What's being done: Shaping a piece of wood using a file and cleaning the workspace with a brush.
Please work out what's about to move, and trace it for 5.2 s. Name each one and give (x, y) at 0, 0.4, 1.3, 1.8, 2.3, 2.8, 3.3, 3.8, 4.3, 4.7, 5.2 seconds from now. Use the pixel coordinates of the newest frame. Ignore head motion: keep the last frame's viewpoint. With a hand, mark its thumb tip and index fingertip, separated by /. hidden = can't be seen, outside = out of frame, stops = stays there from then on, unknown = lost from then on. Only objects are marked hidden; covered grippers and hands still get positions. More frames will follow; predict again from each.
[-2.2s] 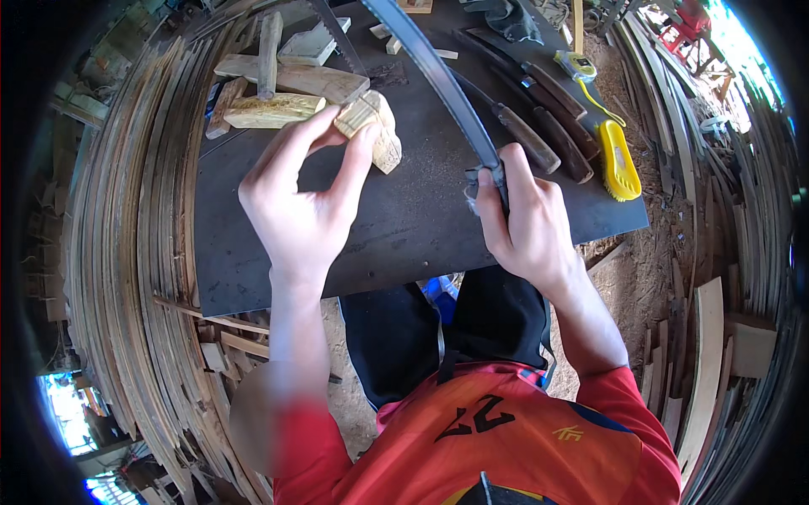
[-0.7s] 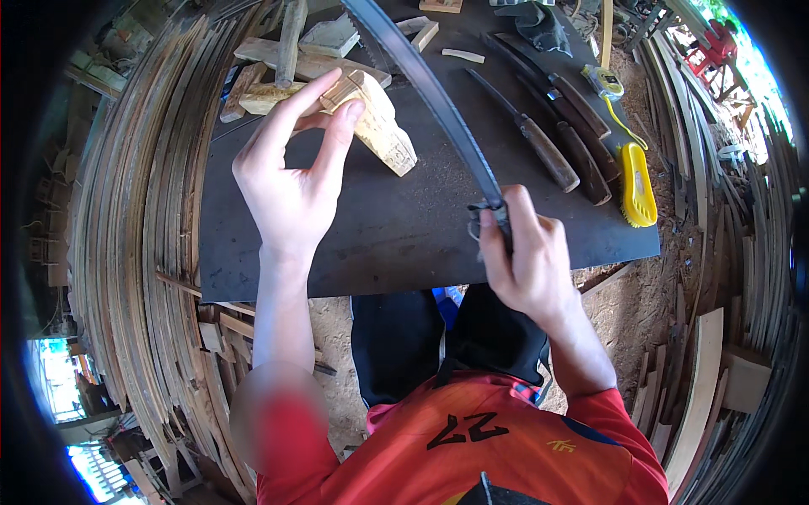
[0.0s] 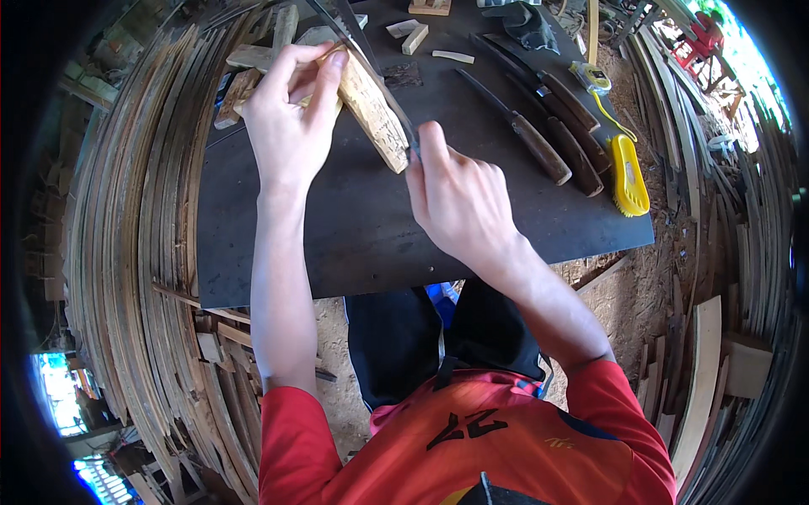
carved pale wood piece: (370, 109) (371, 103) (393, 110) (411, 107) (382, 106) (381, 110) (384, 110) (380, 110) (399, 110) (384, 109) (413, 139)
long serrated file blade: (377, 78) (376, 64) (404, 52) (425, 24) (416, 75) (413, 96) (420, 101) (417, 100) (423, 74) (402, 79) (451, 75)
left hand: (342, 56)/(332, 54) (348, 45)/(336, 43) (378, 49)/(365, 48) (413, 58)/(403, 52) (362, 54)/(352, 54) (365, 54)/(354, 48) (367, 54)/(358, 45) (356, 54)/(346, 52) (391, 54)/(380, 51) (360, 46)/(351, 47) (402, 60)/(391, 58)
right hand: (414, 162)/(432, 154) (405, 140)/(423, 134) (428, 130)/(448, 126) (441, 104)/(463, 104) (452, 181)/(468, 180) (444, 203)/(458, 203) (448, 197)/(456, 202) (451, 200)/(467, 194) (445, 158)/(464, 154) (426, 146)/(448, 142) (436, 108)/(453, 104)

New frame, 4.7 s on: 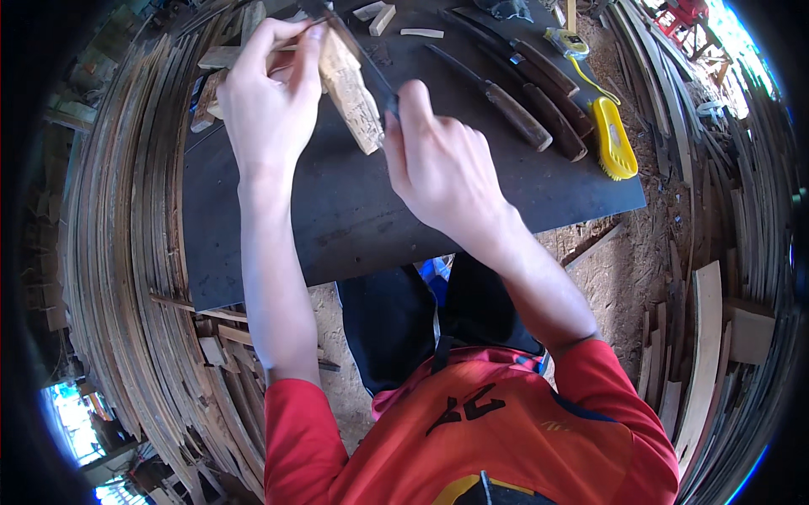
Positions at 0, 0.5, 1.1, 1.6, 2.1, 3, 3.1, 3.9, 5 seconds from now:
carved pale wood piece: (349, 88) (379, 115) (426, 162) (435, 132) (441, 107) (377, 160) (383, 158) (386, 92) (225, 176)
long serrated file blade: (364, 57) (412, 47) (436, 115) (469, 119) (491, 134) (472, 164) (482, 160) (419, 90) (563, 21)
left hand: (318, 30)/(310, 32) (357, 37)/(346, 35) (431, 176)/(417, 137) (438, 140)/(432, 113) (439, 116)/(434, 90) (381, 71)/(363, 60) (377, 74)/(359, 65) (394, 102)/(367, 90) (155, 183)/(158, 169)
right hand: (394, 121)/(417, 115) (400, 82)/(418, 76) (483, 235)/(498, 220) (486, 210)/(512, 204) (495, 200)/(519, 205) (486, 210)/(508, 193) (481, 198)/(508, 184) (506, 211)/(538, 214) (586, 64)/(589, 49)

